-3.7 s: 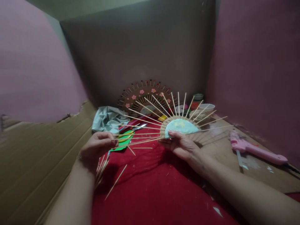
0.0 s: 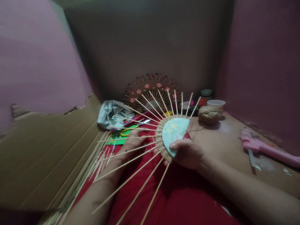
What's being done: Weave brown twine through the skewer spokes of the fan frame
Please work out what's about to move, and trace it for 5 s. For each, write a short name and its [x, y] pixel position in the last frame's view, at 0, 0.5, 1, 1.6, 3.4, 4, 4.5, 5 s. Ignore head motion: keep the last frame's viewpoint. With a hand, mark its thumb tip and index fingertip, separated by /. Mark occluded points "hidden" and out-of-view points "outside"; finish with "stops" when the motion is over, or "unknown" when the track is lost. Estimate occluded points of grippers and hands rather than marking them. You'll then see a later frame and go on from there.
skewer fan frame with pale blue semicircular hub: [173, 134] [175, 132] [177, 133] [181, 129] [173, 137] [174, 135] stops
left hand: [152, 137]/[153, 131] [157, 143]/[157, 144] unknown
right hand: [172, 148]/[160, 140] [174, 146]/[165, 135] [172, 145]/[168, 135] [174, 137]/[174, 129] [173, 148]/[165, 137] [173, 147]/[166, 136] [173, 133]/[167, 131] [173, 141]/[166, 130]

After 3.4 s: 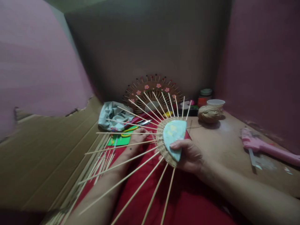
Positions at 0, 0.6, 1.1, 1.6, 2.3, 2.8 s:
skewer fan frame with pale blue semicircular hub: [172, 137] [174, 136] [174, 134] [175, 136] [176, 134] [180, 130]
right hand: [173, 148]/[164, 137] [173, 148]/[166, 136] [173, 133]/[167, 131] [173, 141]/[166, 130] [172, 138]/[169, 128] [176, 134]/[176, 125]

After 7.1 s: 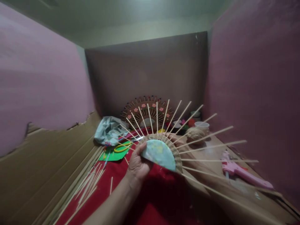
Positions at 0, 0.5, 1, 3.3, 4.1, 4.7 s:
skewer fan frame with pale blue semicircular hub: [159, 152] [157, 164] [163, 175] [162, 185] [163, 184] [165, 186]
strand of brown twine: hidden [159, 139] [162, 153] [183, 157] [193, 156] [190, 155]
left hand: [148, 143]/[148, 140] [145, 152]/[149, 152] [154, 160]/[155, 167] [158, 163]/[157, 172] [155, 162]/[157, 158] [164, 169]/[163, 175]
right hand: [163, 135]/[160, 132] [160, 145]/[162, 147] [163, 152]/[167, 154] [191, 151]/[185, 147] [173, 177]/[167, 176] [174, 174]/[171, 176]

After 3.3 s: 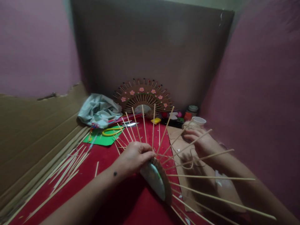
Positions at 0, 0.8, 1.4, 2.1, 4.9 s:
skewer fan frame with pale blue semicircular hub: [156, 177] [158, 177] [159, 179] [156, 171] [151, 176]
strand of brown twine: [180, 150] [193, 151] [191, 150] [205, 153] hidden
left hand: [153, 154]/[151, 163] [152, 153]/[153, 149] [160, 161]/[157, 167] [158, 155]/[152, 163] [156, 162]/[159, 157]
right hand: [190, 145]/[183, 141] [169, 170]/[162, 168] [172, 168]/[166, 169] [199, 121]/[203, 126] unknown

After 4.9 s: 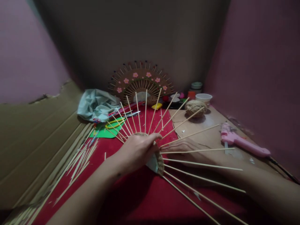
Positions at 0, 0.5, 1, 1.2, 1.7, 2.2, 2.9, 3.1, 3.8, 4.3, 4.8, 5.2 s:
skewer fan frame with pale blue semicircular hub: [153, 159] [148, 156] [144, 146] [144, 145] [142, 145] [139, 142] [141, 145] [144, 141] [160, 133] [153, 137] [155, 136] [153, 132]
strand of brown twine: hidden [166, 145] [189, 139] [191, 140] [191, 137] [167, 132] [183, 138] [186, 140] [173, 125] [197, 140] [196, 120] [199, 131]
left hand: [157, 146]/[160, 140] [151, 141]/[148, 147] [146, 133]/[142, 138] [146, 132]/[142, 137] [140, 132]/[138, 136] [138, 130]/[138, 133] [142, 132]/[143, 136] [144, 127]/[143, 131] [165, 126]/[163, 127] [159, 124]/[160, 134] [160, 126]/[160, 135] [156, 120]/[158, 127]

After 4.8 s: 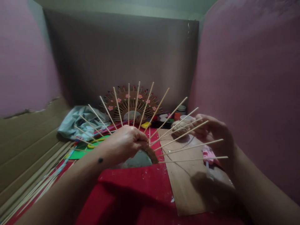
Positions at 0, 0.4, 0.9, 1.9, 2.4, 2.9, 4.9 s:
skewer fan frame with pale blue semicircular hub: [140, 156] [138, 152] [132, 152] [138, 149] [136, 146] [148, 145] [140, 150]
strand of brown twine: [177, 141] [181, 151] [153, 139] [155, 176] [154, 175] [158, 173] [184, 152]
left hand: [145, 145]/[144, 155] [141, 140]/[144, 147] [139, 137]/[141, 145] unknown
right hand: [199, 118]/[207, 127] [196, 122]/[201, 128] [165, 153]/[155, 141] [155, 153]/[159, 159] [159, 149]/[161, 155] [160, 147]/[159, 156] [188, 129]/[193, 136]

